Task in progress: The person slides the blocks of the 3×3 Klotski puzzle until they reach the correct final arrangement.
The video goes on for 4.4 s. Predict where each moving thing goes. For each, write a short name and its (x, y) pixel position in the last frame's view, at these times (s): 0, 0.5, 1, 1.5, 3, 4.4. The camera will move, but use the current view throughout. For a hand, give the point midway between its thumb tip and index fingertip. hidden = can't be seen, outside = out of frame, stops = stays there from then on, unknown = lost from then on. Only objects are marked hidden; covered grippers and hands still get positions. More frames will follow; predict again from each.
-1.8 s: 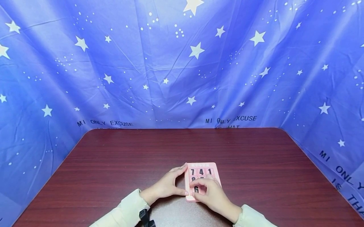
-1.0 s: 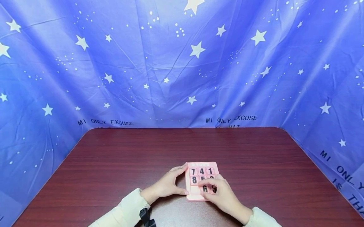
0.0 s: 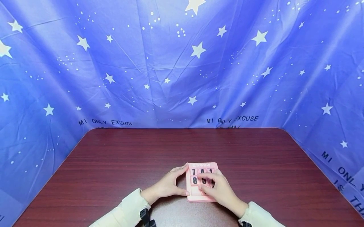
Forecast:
pink number 8 tile: (195, 180) (194, 181) (195, 184) (195, 189) stops
pink number 7 tile: (194, 172) (194, 172) (194, 172) (194, 172) (194, 173) (195, 182)
right hand: (202, 184) (202, 183) (202, 184) (203, 190) (202, 173) (202, 180)

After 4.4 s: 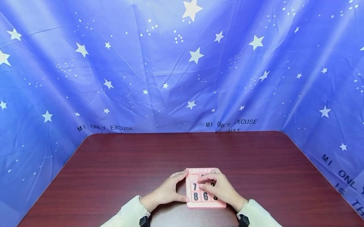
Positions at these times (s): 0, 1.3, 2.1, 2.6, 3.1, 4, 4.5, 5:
pink number 4 tile: (202, 177) (202, 178) (202, 178) (200, 178) (197, 178) (194, 178) stops
right hand: (202, 185) (207, 177) (204, 178) (208, 177) (205, 178) (201, 178) (208, 177) (217, 177)

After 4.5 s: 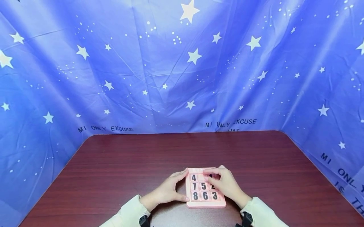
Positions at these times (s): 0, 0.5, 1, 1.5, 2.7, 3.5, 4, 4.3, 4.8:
pink number 1 tile: (210, 177) (210, 177) (210, 177) (204, 178) stops
pink number 2 tile: (213, 187) (213, 187) (213, 187) (213, 187) (212, 185) (211, 181) (210, 177) stops
right hand: (207, 177) (216, 176) (217, 178) (211, 178) (215, 185) (215, 181) (215, 177) (214, 177) (216, 189)

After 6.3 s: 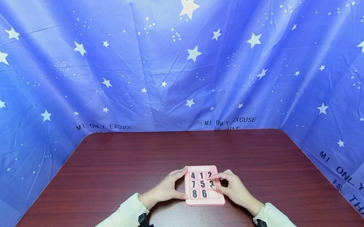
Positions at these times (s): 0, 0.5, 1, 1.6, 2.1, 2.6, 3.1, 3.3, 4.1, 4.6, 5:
pink number 6 tile: (204, 194) (204, 194) (204, 194) (204, 194) (209, 193) (213, 193) stops
right hand: (214, 185) (212, 186) (206, 193) (204, 194) (208, 194) (212, 194) (210, 195) (206, 195) (195, 194) (193, 195) (197, 195)

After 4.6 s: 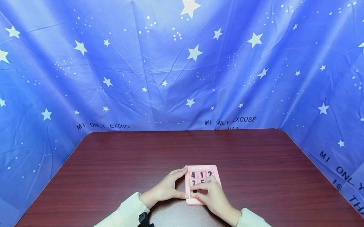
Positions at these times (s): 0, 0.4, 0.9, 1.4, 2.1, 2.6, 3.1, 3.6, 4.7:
pink number 8 tile: (195, 192) (199, 192) (204, 192) stops
pink number 7 tile: (193, 183) (193, 183) (193, 183) (193, 183) (194, 184) (194, 186) (194, 191) stops
right hand: (193, 195) (197, 194) (204, 193) (202, 187) (200, 186) (200, 187) (202, 193) (202, 193) (199, 176)

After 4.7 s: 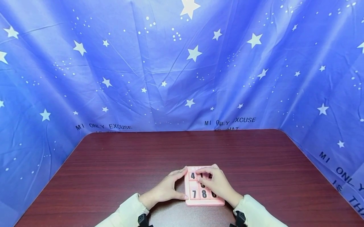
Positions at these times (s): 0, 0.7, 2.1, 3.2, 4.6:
pink number 4 tile: (193, 176) (193, 176) (194, 185) stops

